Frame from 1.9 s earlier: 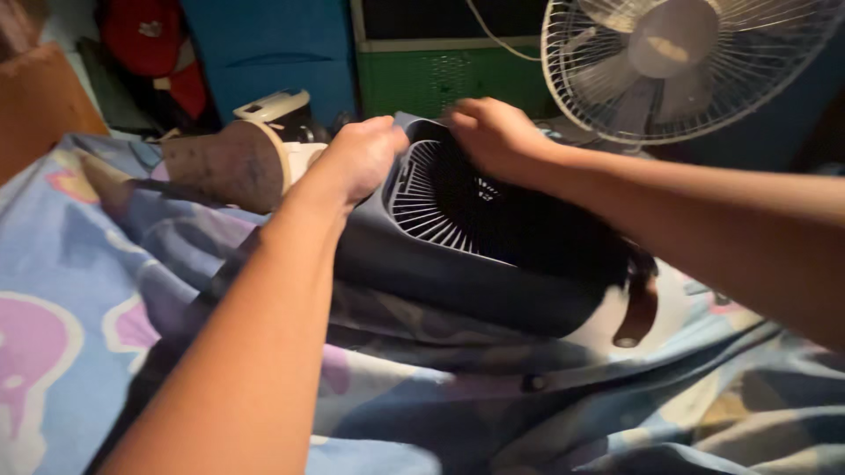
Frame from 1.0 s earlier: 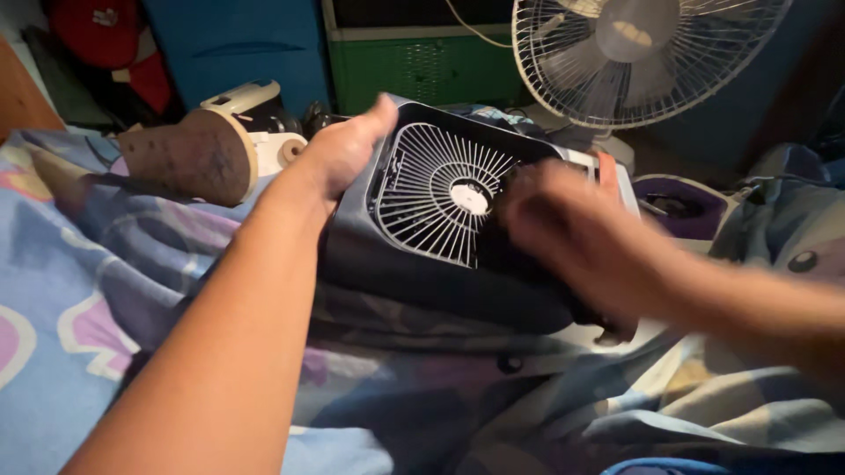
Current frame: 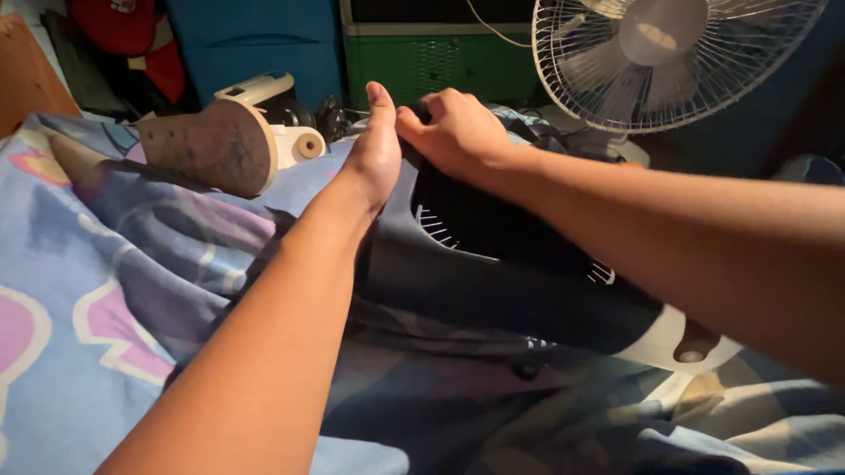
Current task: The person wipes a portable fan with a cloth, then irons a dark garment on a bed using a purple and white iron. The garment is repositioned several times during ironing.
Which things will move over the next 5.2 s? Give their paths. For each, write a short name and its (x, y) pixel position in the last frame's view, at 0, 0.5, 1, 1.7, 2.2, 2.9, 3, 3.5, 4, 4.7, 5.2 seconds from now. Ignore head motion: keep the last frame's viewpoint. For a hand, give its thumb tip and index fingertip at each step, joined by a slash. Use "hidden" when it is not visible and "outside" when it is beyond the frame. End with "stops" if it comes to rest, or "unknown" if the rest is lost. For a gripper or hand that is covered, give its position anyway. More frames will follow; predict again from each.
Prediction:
navy and white portable fan: (522, 270) (525, 263) (514, 261) (542, 281) (539, 278) (487, 231) (484, 237) (495, 236) (491, 247) (496, 235) (500, 243)
black cloth: (502, 222) (499, 210) (489, 181) (509, 196) (526, 213) (472, 196) (430, 197) (573, 216) (445, 198) (489, 215) (593, 254)
left hand: (375, 85)/(426, 106) (379, 85)/(395, 104) (422, 174)/(405, 146) (266, 29)/(309, 96) (441, 110)/(426, 137) (389, 135)/(368, 122) (385, 135)/(363, 120) (396, 147)/(369, 130) (396, 144)/(375, 127) (395, 144)/(382, 123) (398, 152)/(380, 122)
right hand: (403, 117)/(429, 131) (385, 115)/(417, 126) (417, 82)/(440, 99) (352, 265)/(335, 245) (482, 150)/(477, 109) (440, 158)/(442, 121) (412, 174)/(406, 148) (568, 198)/(557, 177) (458, 201)/(450, 181) (476, 213)/(477, 192) (580, 250)/(574, 219)

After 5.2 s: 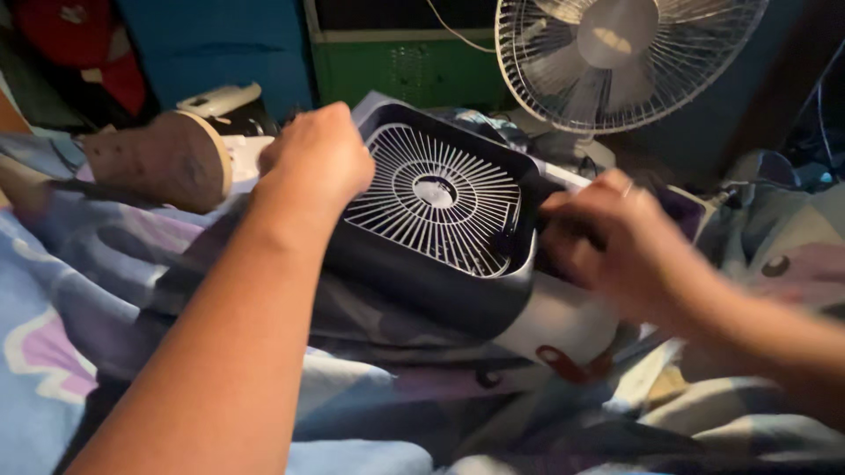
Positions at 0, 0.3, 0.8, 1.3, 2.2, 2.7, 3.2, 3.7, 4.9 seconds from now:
navy and white portable fan: (469, 237) (471, 233) (473, 235) (476, 230) (479, 231) (477, 240) (464, 231) (445, 227) (451, 234)
black cloth: (561, 244) (565, 200) (587, 161) (526, 219) (571, 206) (615, 230) (621, 259) (468, 171) (417, 198)
left hand: (366, 150)/(346, 120) (439, 166)/(402, 112) (440, 175)/(402, 128) (438, 178)/(402, 127) (434, 178)/(400, 140) (433, 175)/(411, 142) (364, 139)/(346, 116) (358, 109)/(350, 100) (298, 57)/(300, 80)
right hand: (548, 240)/(541, 211) (538, 171)/(534, 138) (597, 115)/(586, 113) (550, 247)/(548, 211) (529, 139)/(527, 143) (559, 162)/(559, 175) (572, 196)/(574, 193) (422, 102)/(427, 80) (352, 131)/(336, 93)

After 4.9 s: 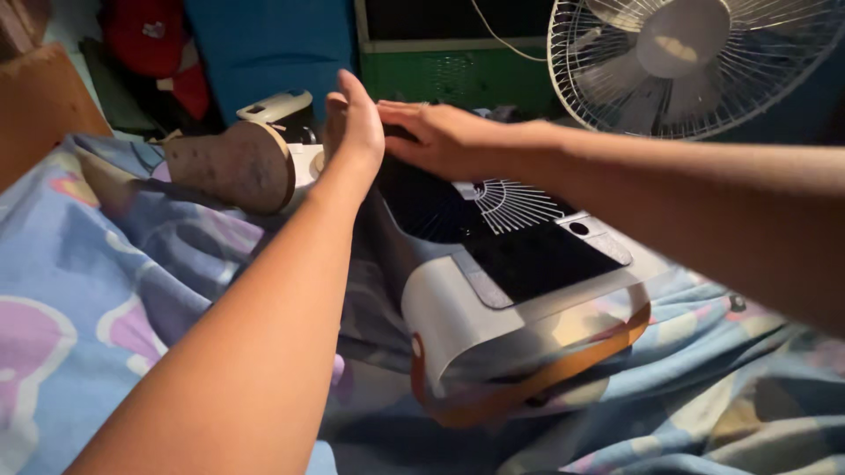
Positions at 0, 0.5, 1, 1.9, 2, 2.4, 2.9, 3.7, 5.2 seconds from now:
black cloth: (456, 211) (580, 221) (449, 264) (431, 241) (413, 181) (434, 229) (439, 172) (478, 205) (462, 170)
left hand: (348, 72)/(348, 92) (376, 101)/(356, 94) (366, 50)/(368, 85) (401, 102)/(345, 78) (400, 84)/(362, 66) (425, 169)/(367, 130) (452, 120)/(427, 87) (456, 166)/(412, 125) (417, 116)/(387, 108)
right hand: (396, 143)/(383, 106) (578, 194)/(573, 219) (408, 202)/(394, 186) (551, 200)/(543, 215) (552, 200)/(543, 216) (553, 203)/(545, 218) (564, 210)/(546, 222) stops

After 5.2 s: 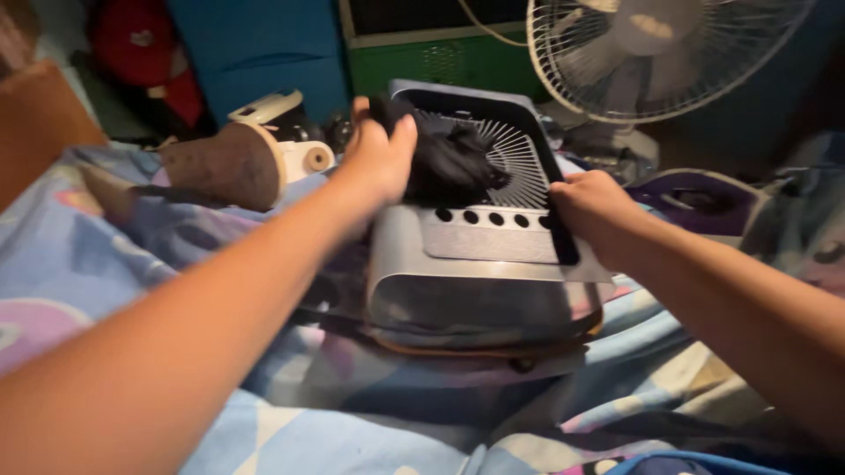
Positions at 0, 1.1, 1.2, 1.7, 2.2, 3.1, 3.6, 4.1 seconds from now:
black cloth: (446, 161) (440, 120) (460, 132) (439, 137) (468, 182) (404, 223) (555, 174) (460, 187)
left hand: (397, 111)/(371, 106) (439, 52)/(408, 31) (468, 76)/(448, 47) (411, 88)/(387, 55) (415, 169)/(374, 152) (352, 85)/(358, 98) (382, 123)/(370, 134) (366, 104)/(374, 114)
right hand: (547, 194)/(532, 204) (553, 194)/(534, 208) (553, 191)/(535, 205) (547, 196)/(532, 209) (549, 181)/(542, 189) (403, 243)/(396, 188) (567, 161)/(557, 147) (397, 114)/(381, 90)

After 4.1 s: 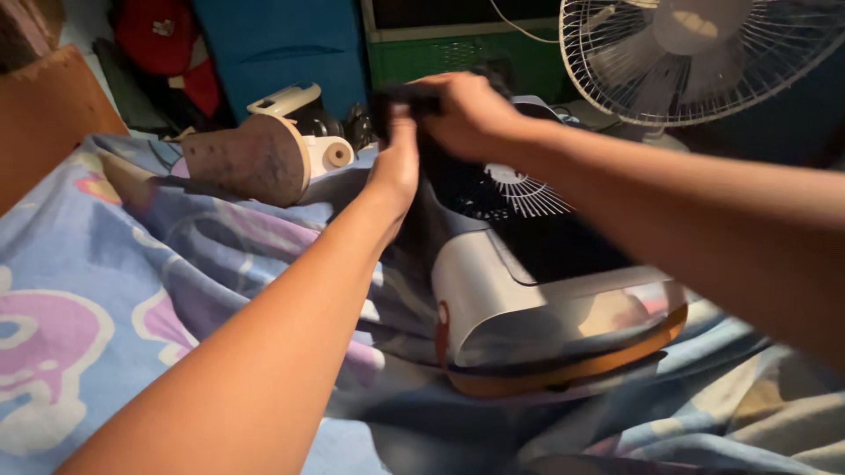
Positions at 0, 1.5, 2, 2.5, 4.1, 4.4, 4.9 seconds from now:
navy and white portable fan: (528, 237) (537, 239) (449, 129) (469, 70) (400, 123) stops
black cloth: (488, 191) (684, 225) (664, 240) (659, 244) (796, 248) (822, 206) (747, 159)
purple and white iron: hidden hidden hidden hidden (707, 216) (722, 193) (585, 132)
left hand: (398, 102)/(402, 113) (430, 129)/(390, 136) (365, 97)/(343, 130) (396, 64)/(382, 84) (503, 142)/(482, 112) (468, 171)/(449, 153) (502, 184)/(456, 93)
right hand: (428, 114)/(413, 88) (680, 200)/(662, 205) (678, 185)/(665, 204) (634, 214)/(633, 197) (738, 218)/(748, 191) (766, 166)/(785, 130) (669, 117)/(663, 67)

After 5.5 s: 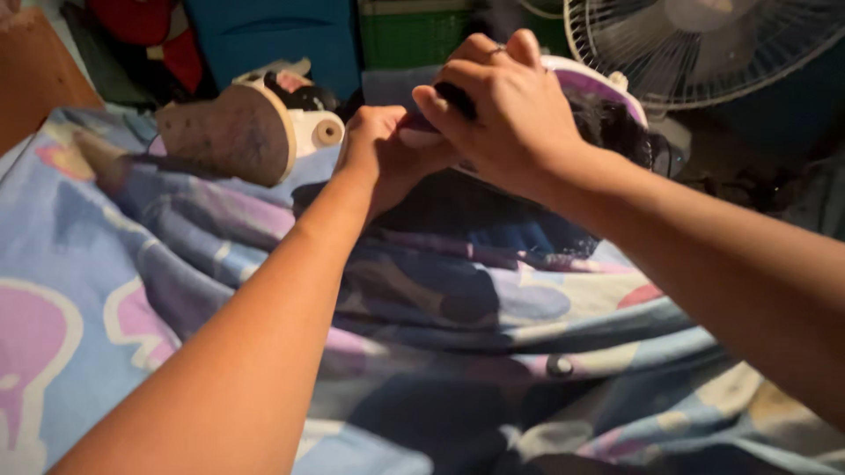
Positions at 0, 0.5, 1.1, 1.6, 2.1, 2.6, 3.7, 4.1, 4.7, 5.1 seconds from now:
black cloth: (588, 125) (603, 93) (639, 115) (645, 133) (597, 138) (612, 168) (560, 106) (604, 139) (548, 114) (556, 101)
purple and white iron: (568, 125) (539, 169) (538, 174) (539, 180) (540, 164) (538, 163) (541, 179) (521, 161) stops
left hand: (469, 145)/(445, 141) (474, 153)/(450, 139) (479, 172)/(460, 150) (493, 181)/(467, 143) (503, 176)/(479, 142) (504, 170)/(475, 133) (492, 170)/(469, 148) (488, 178)/(453, 153) (487, 172)/(452, 150) (485, 174)/(450, 146)
right hand: (448, 97)/(465, 91) (479, 97)/(473, 86) (490, 80)/(493, 81) (516, 82)/(522, 96) (576, 77)/(585, 58) (614, 95)/(612, 102) (487, 119)/(490, 83) (586, 125)/(611, 92) (522, 119)/(524, 89) (522, 121)/(530, 80)

